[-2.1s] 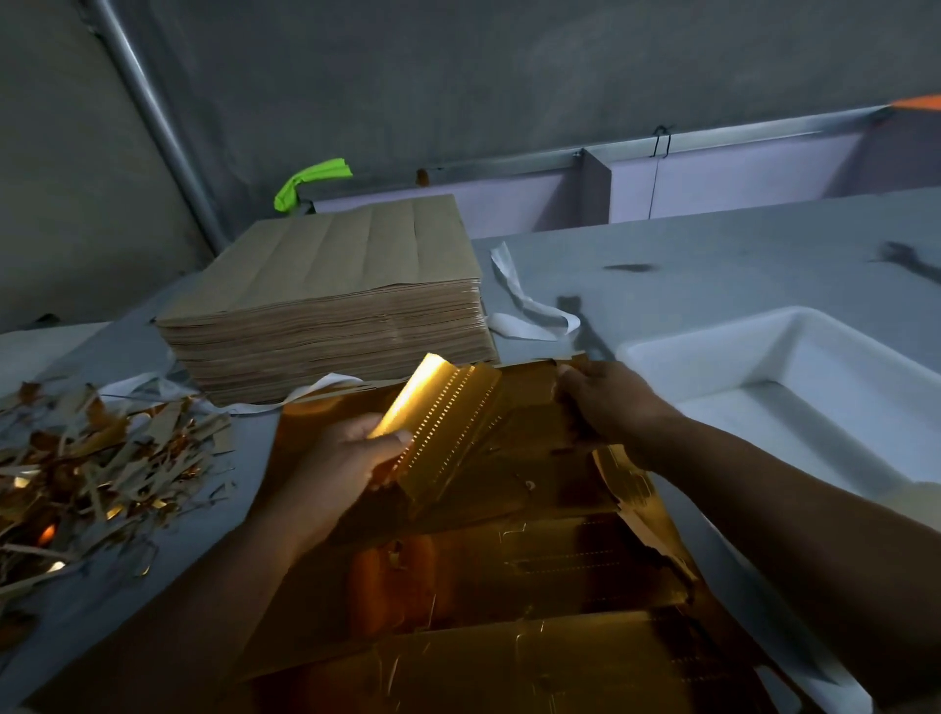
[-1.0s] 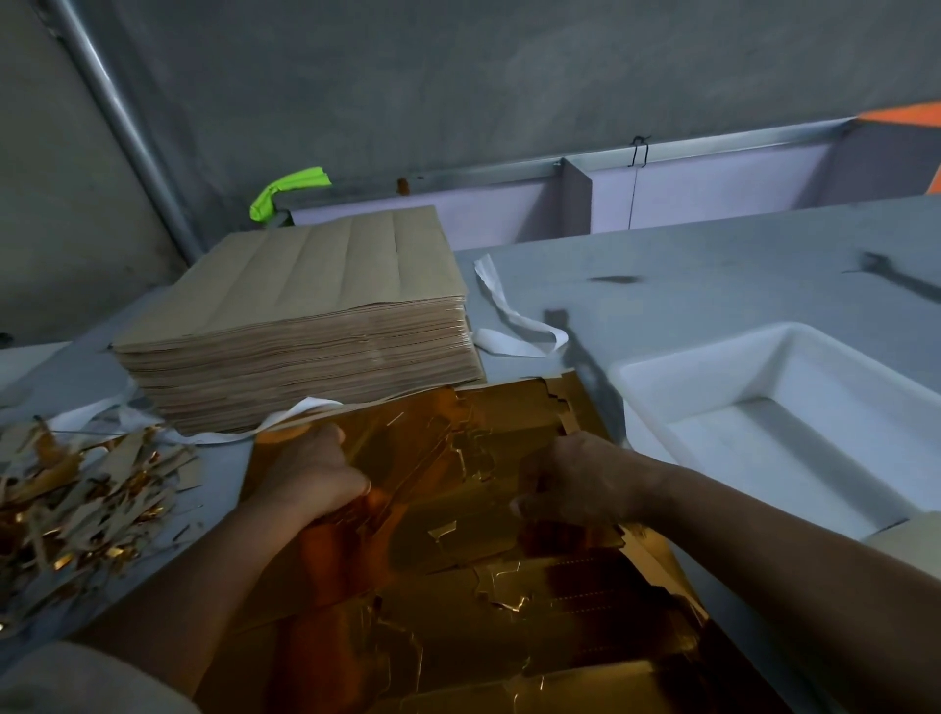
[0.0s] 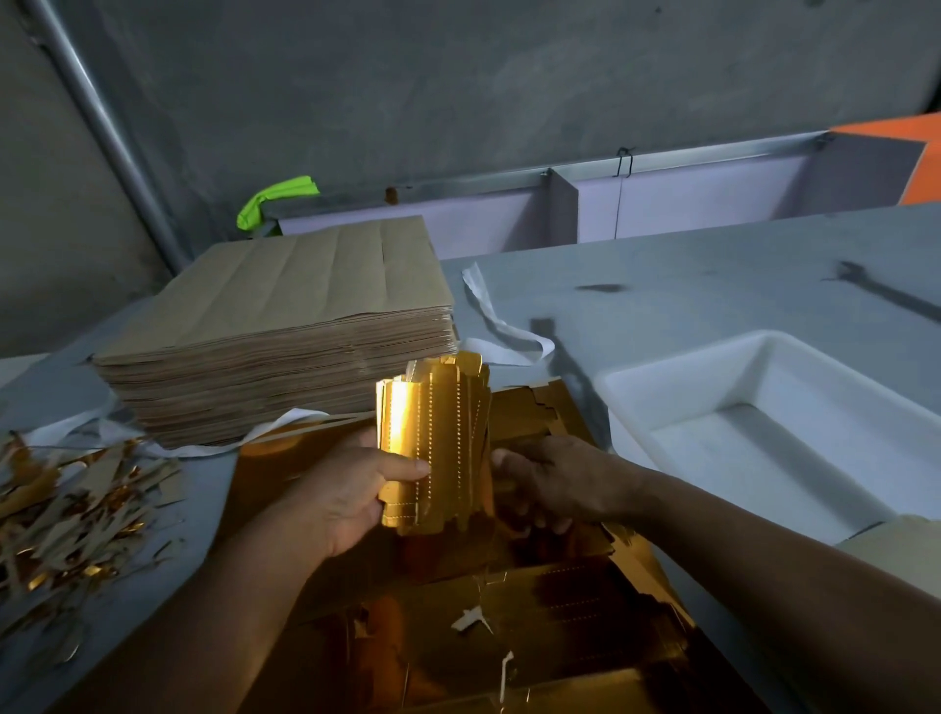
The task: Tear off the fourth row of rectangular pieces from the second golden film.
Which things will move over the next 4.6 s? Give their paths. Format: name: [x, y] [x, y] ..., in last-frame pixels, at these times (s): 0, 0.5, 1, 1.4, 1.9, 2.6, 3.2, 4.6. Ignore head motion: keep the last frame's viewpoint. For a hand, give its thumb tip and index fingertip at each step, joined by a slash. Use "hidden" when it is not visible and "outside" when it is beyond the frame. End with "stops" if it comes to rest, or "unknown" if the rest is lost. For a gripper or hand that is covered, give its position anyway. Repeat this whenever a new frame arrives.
bunch of gold die-cut pieces: [434, 443] [436, 428] [438, 450] [463, 454] [482, 452] [485, 458] [484, 437] [497, 442]
left hand: [433, 474]/[424, 433] [447, 458]/[430, 433] [439, 470]/[442, 466] [461, 483]/[457, 475] [494, 480]/[459, 456] [507, 485]/[478, 471] [493, 463]/[455, 443] [476, 469]/[451, 439]
right hand: [490, 448]/[491, 483] [497, 469]/[491, 473] [501, 454]/[494, 478] [498, 442]/[490, 463] [509, 394]/[499, 390] [506, 454]/[489, 399] [517, 433]/[493, 422] [572, 347]/[558, 346]

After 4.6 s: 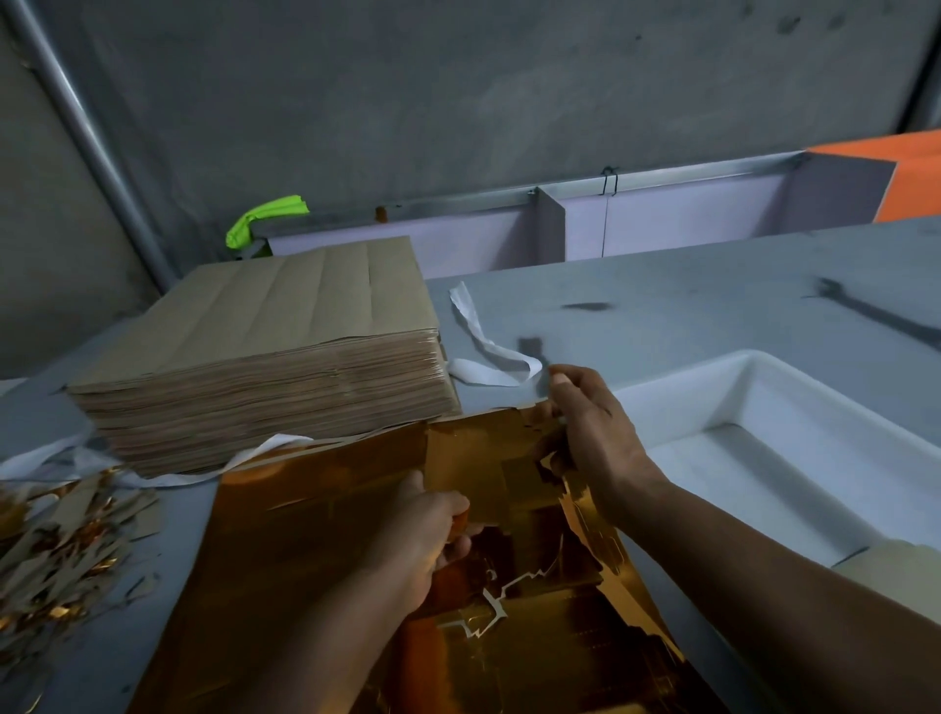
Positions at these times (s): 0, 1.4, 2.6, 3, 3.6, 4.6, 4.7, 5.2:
bunch of gold die-cut pieces: [482, 468] [507, 494] [485, 491] stops
bunch of gold die-cut pieces: hidden hidden hidden hidden [396, 563] [408, 583] [406, 583] [416, 575]
left hand: [462, 496]/[437, 465] [486, 491]/[478, 472] [486, 597]/[474, 538] [472, 562]/[466, 533] [400, 492]/[423, 462] [328, 520]/[338, 495] [328, 520]/[338, 495] [336, 531]/[340, 500]
right hand: [556, 372]/[542, 370] [479, 453]/[484, 473] [496, 563]/[483, 557] [495, 560]/[495, 558] [465, 532]/[461, 540] [458, 558]/[471, 576] [457, 557]/[472, 575] [468, 546]/[481, 566]

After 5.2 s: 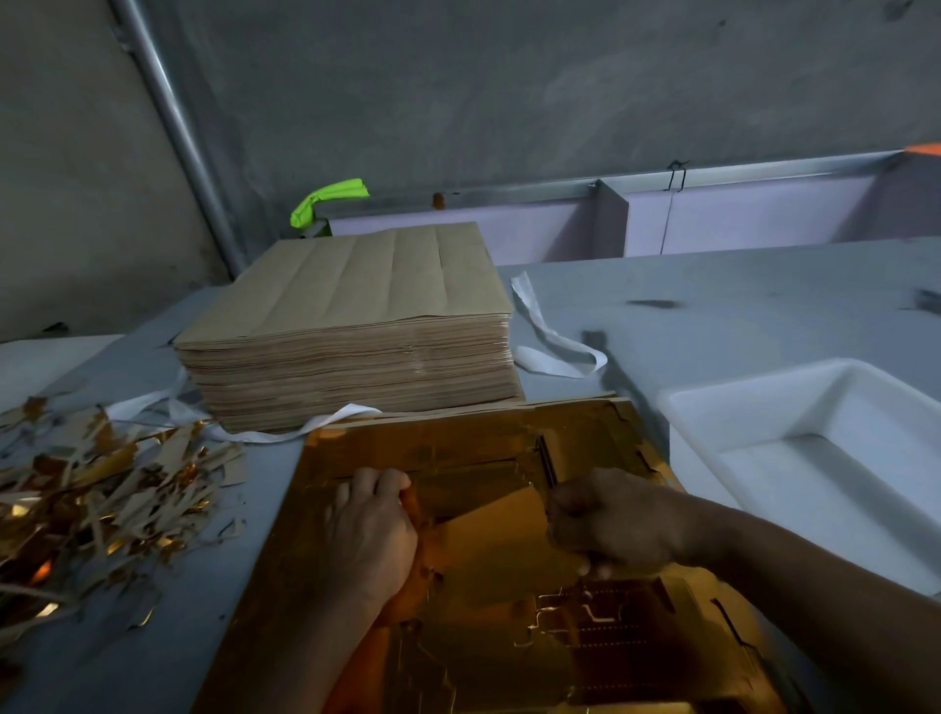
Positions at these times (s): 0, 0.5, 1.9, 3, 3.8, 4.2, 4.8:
bunch of gold die-cut pieces: [493, 548] [506, 530] [531, 439] [528, 463] [541, 426] [531, 452] [531, 458]
left hand: [406, 499]/[410, 471] [403, 495]/[408, 468] [405, 496]/[410, 468] [456, 456]/[463, 458] [453, 474]/[465, 473] [463, 462]/[474, 464] [444, 457]/[462, 451]
right hand: [544, 526]/[558, 546] [552, 495]/[567, 519] [596, 410]/[605, 436] [585, 431]/[591, 449] [604, 406]/[607, 428] [590, 420]/[598, 442] [588, 418]/[597, 440]

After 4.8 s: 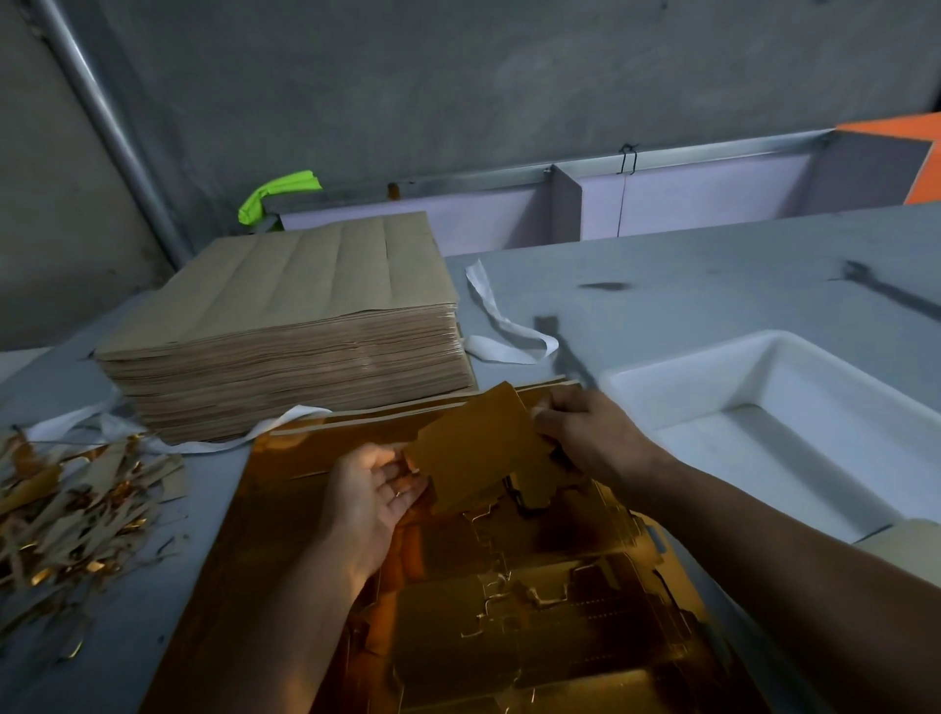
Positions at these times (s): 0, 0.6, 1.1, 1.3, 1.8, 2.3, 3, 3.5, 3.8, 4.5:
bunch of gold die-cut pieces: [476, 448] [446, 414] [523, 436] [539, 449] [529, 457] [521, 450] [521, 450] [521, 450] [521, 450] hidden
left hand: [391, 453]/[409, 446] [416, 438]/[411, 431] [508, 461]/[497, 442] [509, 457]/[512, 449] [443, 455]/[417, 409] [489, 437]/[455, 408] [426, 378]/[428, 388] [427, 379]/[429, 380] [423, 381]/[424, 380] [375, 339]/[371, 346]
right hand: [530, 404]/[538, 426] [580, 351]/[570, 370] [565, 353]/[559, 365] [534, 385]/[533, 391] [512, 439]/[519, 433] [511, 446]/[520, 433] [512, 459]/[518, 436] [512, 462]/[518, 437] [514, 460]/[514, 438] [494, 463]/[490, 425]

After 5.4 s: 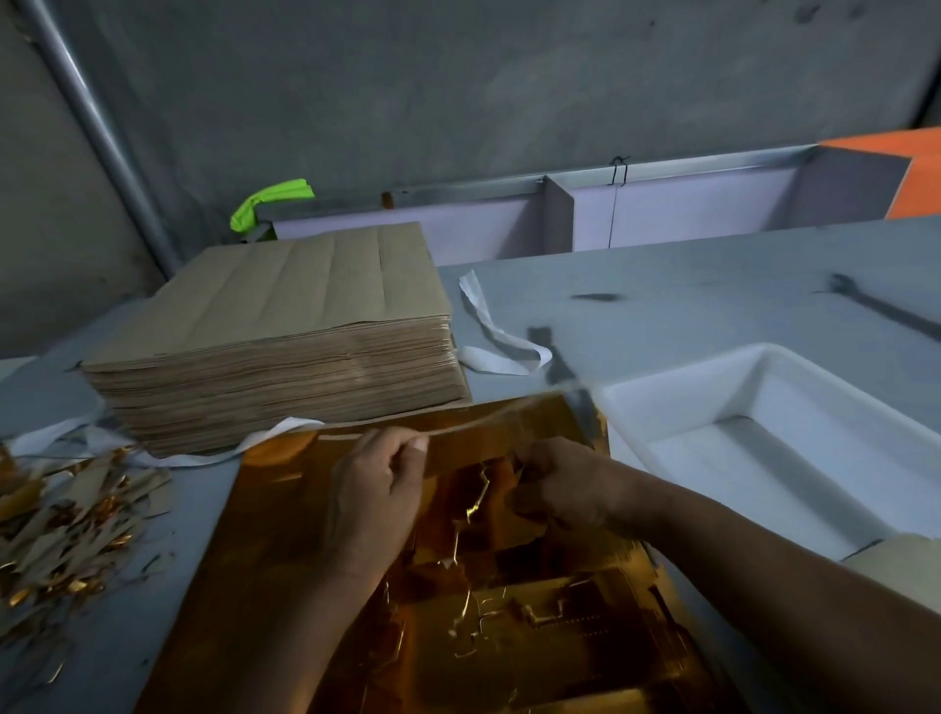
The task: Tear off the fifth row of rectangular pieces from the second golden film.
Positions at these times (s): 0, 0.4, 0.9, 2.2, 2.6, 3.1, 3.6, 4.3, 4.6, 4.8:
bunch of gold die-cut pieces: [482, 508] [472, 513] [475, 510] [488, 488] [501, 462] [504, 454] [496, 456] [493, 461] stops
left hand: [419, 437]/[429, 438] [392, 477]/[384, 450] [400, 480]/[384, 450] [398, 478]/[384, 448] [400, 479]/[384, 449] [399, 479]/[385, 451] [402, 480]/[387, 449] [436, 479]/[452, 462] [428, 477]/[449, 462] [428, 473]/[446, 462]
right hand: [509, 496]/[493, 488] [503, 497]/[492, 476] [506, 496]/[492, 469] [516, 447]/[509, 448] [533, 424]/[524, 429] [535, 419]/[528, 422] [538, 434]/[525, 431] [536, 436]/[521, 435] [533, 431]/[521, 426] [531, 428]/[519, 426]

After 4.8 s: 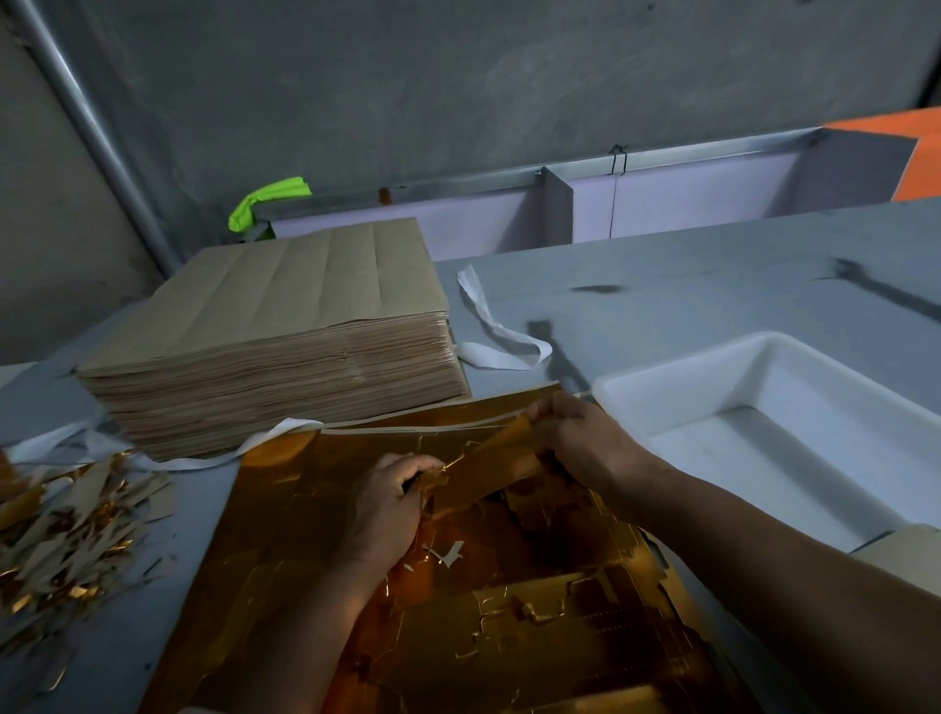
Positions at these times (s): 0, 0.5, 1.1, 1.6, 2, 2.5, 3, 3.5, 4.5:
bunch of gold die-cut pieces: [487, 465] [493, 471] [477, 508] [479, 456] [508, 421] [532, 402] [534, 403] [521, 421] [526, 468]
left hand: [427, 471]/[445, 460] [413, 464]/[427, 449] [405, 442]/[423, 443] [452, 445]/[460, 457] [480, 429]/[487, 430] [479, 490]/[470, 417] [493, 483]/[486, 421] [461, 442]/[469, 437] [430, 437]/[438, 449]
right hand: [530, 424]/[517, 423] [537, 414]/[521, 416] [517, 444]/[503, 449] [505, 411]/[511, 404] [519, 393]/[544, 384] [570, 382]/[556, 373] [570, 381]/[556, 373] [561, 400]/[538, 400] [548, 454]/[541, 425]

